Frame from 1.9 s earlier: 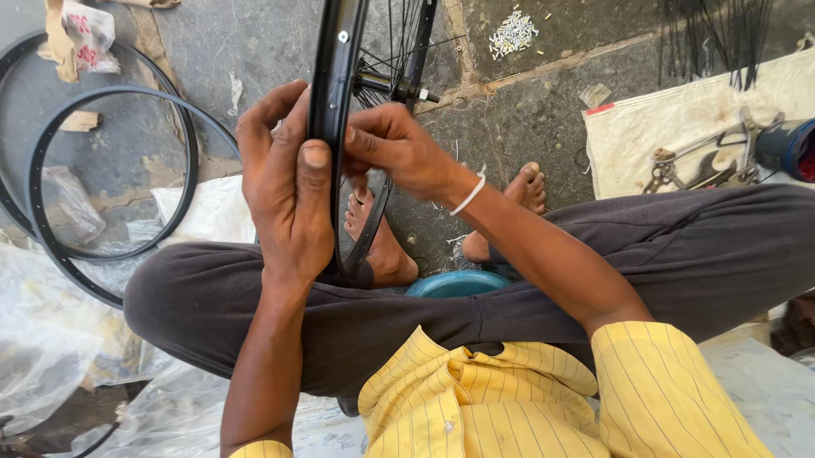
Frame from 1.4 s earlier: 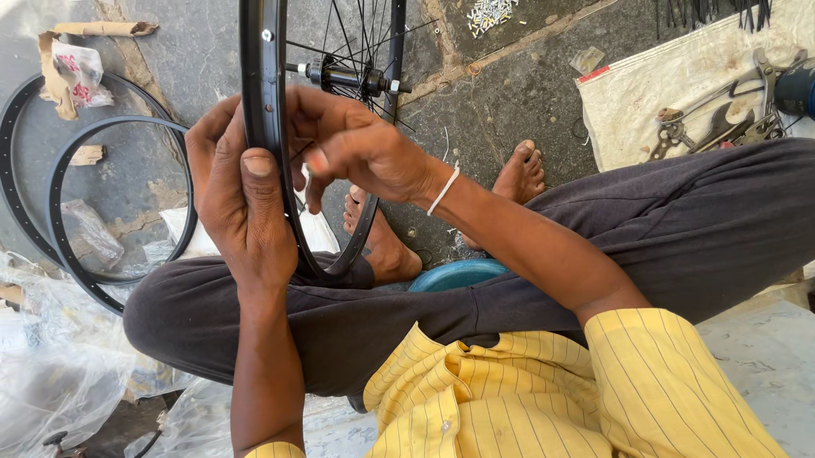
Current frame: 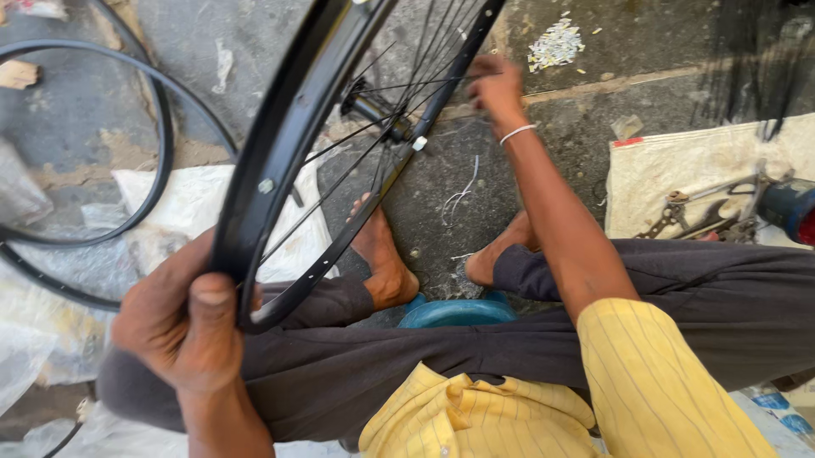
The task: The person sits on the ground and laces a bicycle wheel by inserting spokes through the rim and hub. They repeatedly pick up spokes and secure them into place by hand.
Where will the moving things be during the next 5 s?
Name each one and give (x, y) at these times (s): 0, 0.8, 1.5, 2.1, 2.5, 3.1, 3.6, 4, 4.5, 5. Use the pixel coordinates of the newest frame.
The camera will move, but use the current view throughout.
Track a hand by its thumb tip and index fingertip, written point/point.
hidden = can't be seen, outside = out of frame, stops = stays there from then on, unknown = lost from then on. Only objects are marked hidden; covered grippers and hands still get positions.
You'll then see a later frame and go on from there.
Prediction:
black bicycle wheel with hub and spokes: (357, 114) (393, 201) (361, 150) (336, 106) (388, 156) (364, 208) (366, 192) (366, 192) (373, 133) (376, 141)
left hand: (213, 281)/(218, 228) (277, 304)/(274, 242) (359, 281)/(305, 212) (386, 240)/(326, 214) (468, 253)/(421, 250) (455, 260)/(420, 237) (463, 234)/(436, 209) (372, 280)/(387, 257) (301, 335)/(318, 297) (296, 347)/(313, 312)
right hand: (475, 83)/(475, 59) (303, 274)/(260, 256) unknown

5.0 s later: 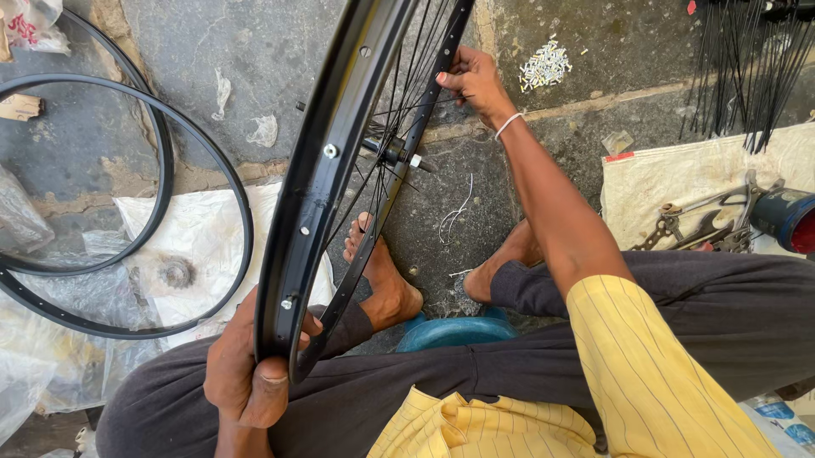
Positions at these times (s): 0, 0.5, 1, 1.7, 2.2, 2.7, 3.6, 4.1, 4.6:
black bicycle wheel with hub and spokes: (363, 153) (365, 157) (361, 155) (363, 152) (360, 157) (381, 196) (414, 200) stops
left hand: (277, 369)/(298, 330) (268, 367)/(291, 332) (279, 352)/(300, 311) (278, 340)/(298, 302) (284, 336)/(303, 293) (299, 308)/(304, 255) (288, 306)/(302, 296) (296, 307)/(299, 299) (301, 319)/(293, 290)
right hand: (437, 77)/(440, 72) (456, 29)/(461, 14) outside outside outside (347, 257)/(350, 264) (348, 257)/(341, 263) (351, 261)/(339, 263) (355, 260)/(345, 266)

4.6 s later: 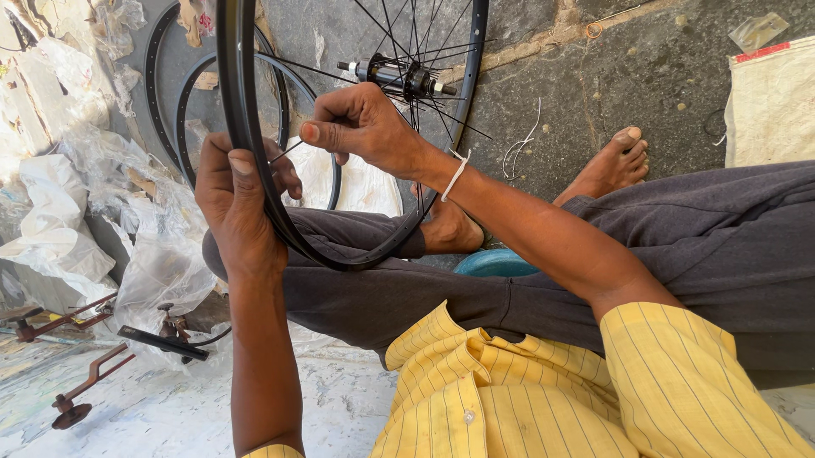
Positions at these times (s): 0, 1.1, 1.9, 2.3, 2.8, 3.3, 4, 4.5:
black bicycle wheel with hub and spokes: (363, 74) (331, 65) (393, 98) (380, 89) (337, 76) (320, 88) (331, 115) (358, 111)
left hand: (229, 159)/(254, 154) (229, 166)/(280, 171) (235, 210)/(278, 217) (225, 210)/(278, 202) (228, 213)/(276, 219) (225, 202)/(281, 215) (223, 221)/(277, 202) (253, 239)/(241, 225)
right hand: (309, 135)/(327, 152) outside (498, 48)/(502, 43) (491, 49)/(494, 44) outside outside (302, 177)/(328, 188) (291, 182)/(329, 193)

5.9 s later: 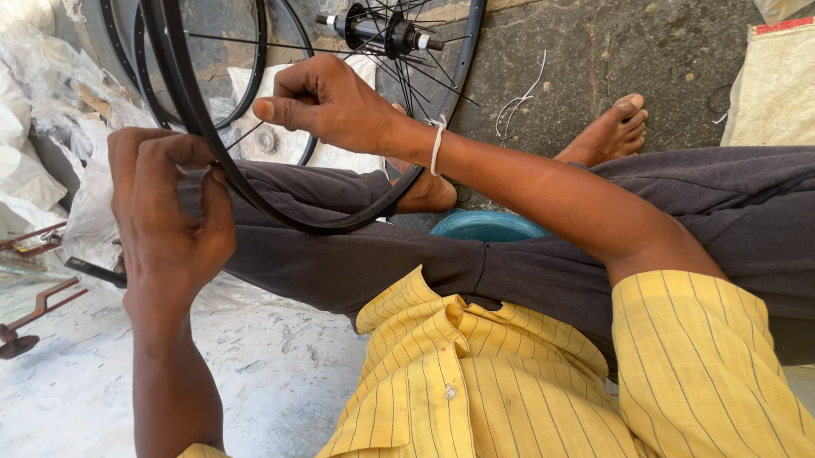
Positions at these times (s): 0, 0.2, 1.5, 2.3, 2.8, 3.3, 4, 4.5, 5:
black bicycle wheel with hub and spokes: (344, 36) (344, 34) (343, 31) (348, 21) outside outside outside outside outside
thin black spoke: hidden hidden hidden hidden hidden hidden hidden (493, 86) (489, 68)
left hand: (208, 168)/(196, 160) (213, 177)/(200, 159) (207, 170)/(195, 162) (237, 172)/(214, 152) (345, 98)/(307, 64) (349, 92)/(293, 56) (381, 126)/(331, 71) (378, 129)/(329, 74) (373, 127)/(324, 67)
right hand: (258, 116)/(300, 132) (256, 117)/(299, 131) (259, 114)/(303, 128) (275, 90)/(299, 80) (386, 79)/(395, 34) (366, 43)/(364, 19) (411, 18)/outside (465, 6)/(475, 28) (456, 13)/(492, 28)

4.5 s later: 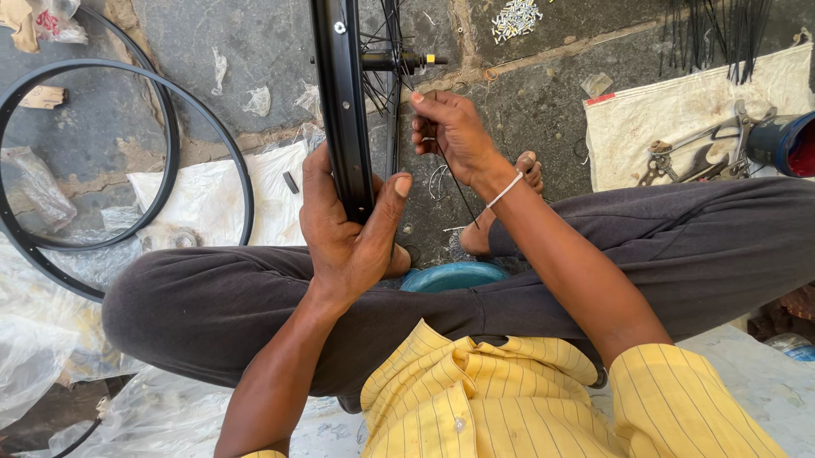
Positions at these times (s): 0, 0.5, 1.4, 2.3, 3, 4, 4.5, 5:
black bicycle wheel with hub and spokes: (363, 64) (364, 63) (379, 62) (365, 47) outside (288, 28) (287, 47) (352, 36)
thin black spoke: (443, 155) (436, 143) (376, 122) hidden hidden hidden hidden hidden
left hand: (401, 180)/(355, 138) (401, 178)/(354, 131) (410, 179)/(356, 137) (406, 133)/(369, 91) (355, 129)/(310, 109) (403, 98)/(362, 65) (393, 100)/(357, 76) (372, 104)/(369, 95)
right hand: (416, 98)/(421, 114) (407, 104)/(433, 114) (399, 92)/(393, 81) (366, 80)/(364, 64) outside (353, 67)/(314, 9) (356, 86)/(345, 70) (382, 77)/(366, 72)

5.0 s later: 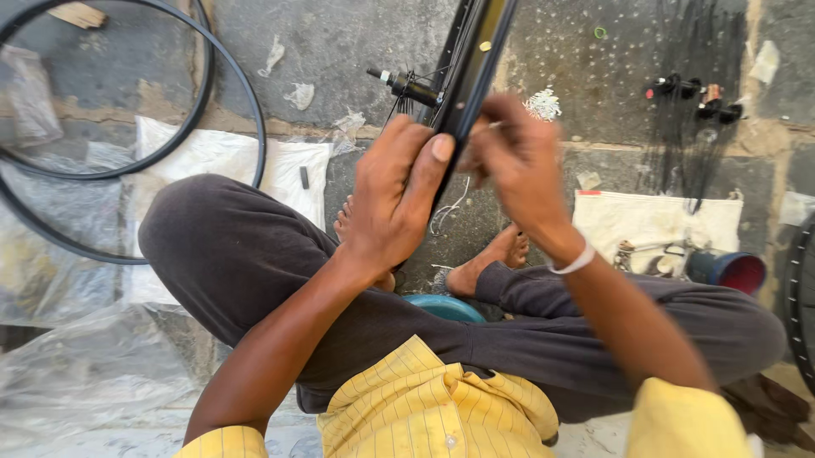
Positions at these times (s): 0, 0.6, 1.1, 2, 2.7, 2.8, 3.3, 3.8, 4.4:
black bicycle wheel with hub and spokes: (452, 92) (473, 114) (484, 110) (455, 23) (476, 42) (477, 55) (446, 75) (446, 80) (475, 97)
left hand: (453, 150)/(447, 141) (391, 186)/(380, 144) (416, 197)/(390, 141) (459, 142)/(422, 129) (511, 128)/(485, 94) (518, 130)/(492, 92) (519, 144)/(497, 94) (516, 146)/(497, 98) (426, 157)/(416, 120)
right hand: (460, 131)/(445, 122) (408, 180)/(381, 177) (417, 167)/(381, 178) (562, 119)/(571, 114) (593, 20)/(586, 25) (591, 9)/(582, 9) (503, 106)/(499, 67) (498, 118)/(496, 71) (437, 152)/(403, 134)

